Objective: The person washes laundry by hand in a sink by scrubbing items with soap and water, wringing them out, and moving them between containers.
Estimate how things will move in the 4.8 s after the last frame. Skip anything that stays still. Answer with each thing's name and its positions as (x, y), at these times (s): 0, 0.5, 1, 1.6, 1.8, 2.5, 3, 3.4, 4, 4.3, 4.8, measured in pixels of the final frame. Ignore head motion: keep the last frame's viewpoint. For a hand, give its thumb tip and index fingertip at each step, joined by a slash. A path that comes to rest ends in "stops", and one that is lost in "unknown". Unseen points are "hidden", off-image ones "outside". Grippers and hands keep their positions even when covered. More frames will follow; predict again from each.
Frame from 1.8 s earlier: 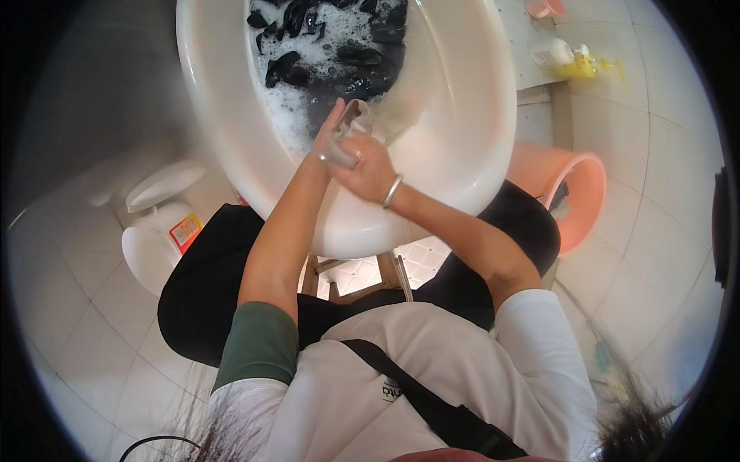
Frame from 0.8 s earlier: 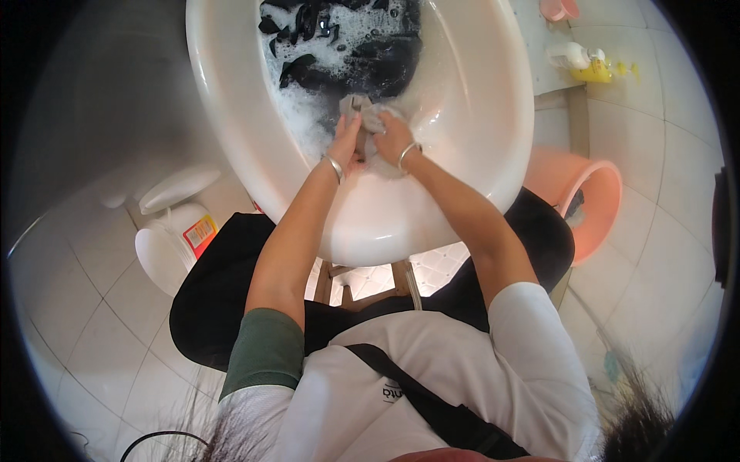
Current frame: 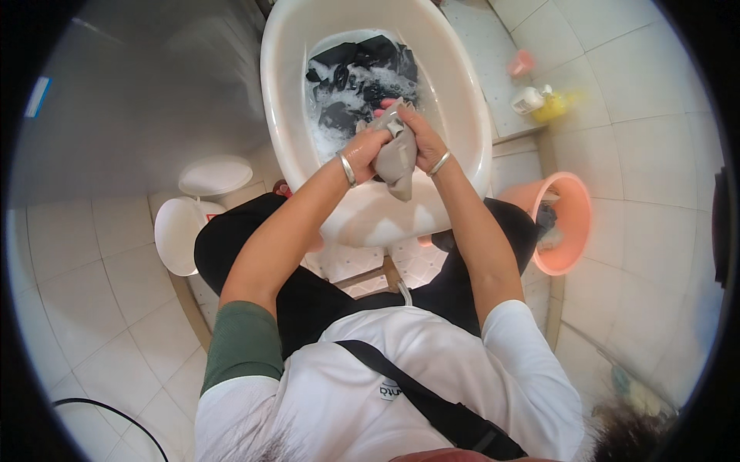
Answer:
light grey cloth: (395, 150) (408, 128) (403, 110) (403, 116) (402, 110) (410, 114) (411, 120) (406, 77) (424, 66) (465, 81) (435, 79)
left hand: (395, 136)/(404, 133) (379, 82)/(396, 88) (422, 111)/(427, 113) (414, 116)/(405, 108) (411, 107)/(415, 104) (417, 120)/(424, 117) (415, 121)/(412, 121) (404, 75)/(408, 73) (425, 84)/(396, 62) (451, 115)/(425, 82) (425, 125)/(414, 102)
right hand: (398, 107)/(389, 108) (414, 74)/(406, 76) (385, 57)/(381, 57) (370, 66)/(388, 62) (378, 48)/(388, 51) (387, 63)/(386, 59) (382, 60)/(391, 63) (437, 107)/(407, 100) (445, 64)/(414, 56) (459, 83)/(437, 78) (475, 69)/(470, 73)

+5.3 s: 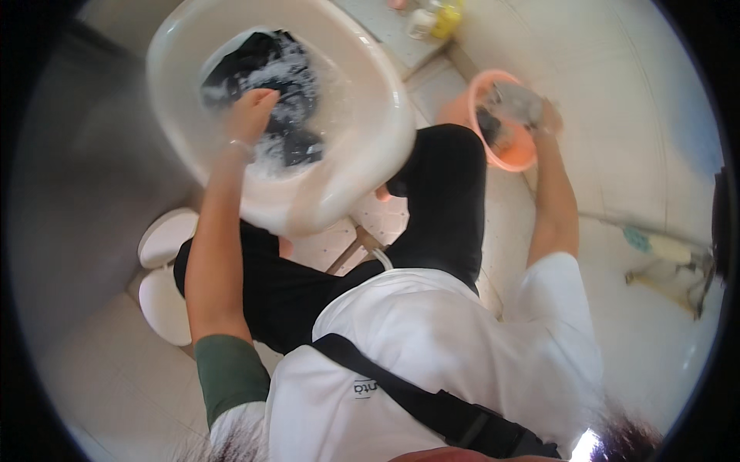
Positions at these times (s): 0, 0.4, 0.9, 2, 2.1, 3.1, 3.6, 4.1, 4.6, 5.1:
round white plastic lid: (169, 237) (169, 237) (166, 238) (143, 304) (145, 305) (160, 316) (143, 326) (133, 301) stops
white detergent bucket with red label: (169, 304) (169, 304) (169, 304) (169, 304) (169, 304) (169, 304) (154, 319) (144, 296) stops
left hand: (273, 94)/(272, 96) (189, 103)/(191, 110) (184, 193)/(187, 206) (158, 301)/(163, 297) (161, 307)/(165, 302) (183, 301)/(191, 287) (162, 306)/(164, 301) (157, 305)/(160, 289) (193, 152)/(204, 153) (286, 139)/(274, 136)
right hand: (545, 98)/(540, 105) (533, 146)/(533, 152) (548, 172)/(547, 175) (533, 150)/(531, 155) (532, 149)/(530, 154) (531, 143)/(530, 147) (549, 135)/(548, 136) (536, 81)/(537, 87) (296, 132)/(288, 111) (328, 120)/(335, 107)

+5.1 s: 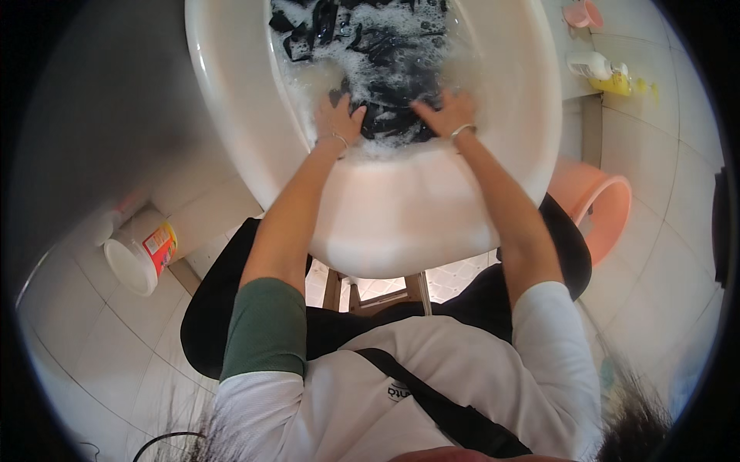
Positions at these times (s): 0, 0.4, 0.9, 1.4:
wet black garment: (391, 102) (379, 102) (408, 107) (388, 118)
left hand: (363, 108)/(347, 93) (349, 94)/(373, 113) (379, 127)/(368, 124) (340, 84)/(367, 95)
right hand: (426, 109)/(442, 94) (323, 172)/(328, 167) (418, 68)/(430, 49) (319, 166)/(333, 165)

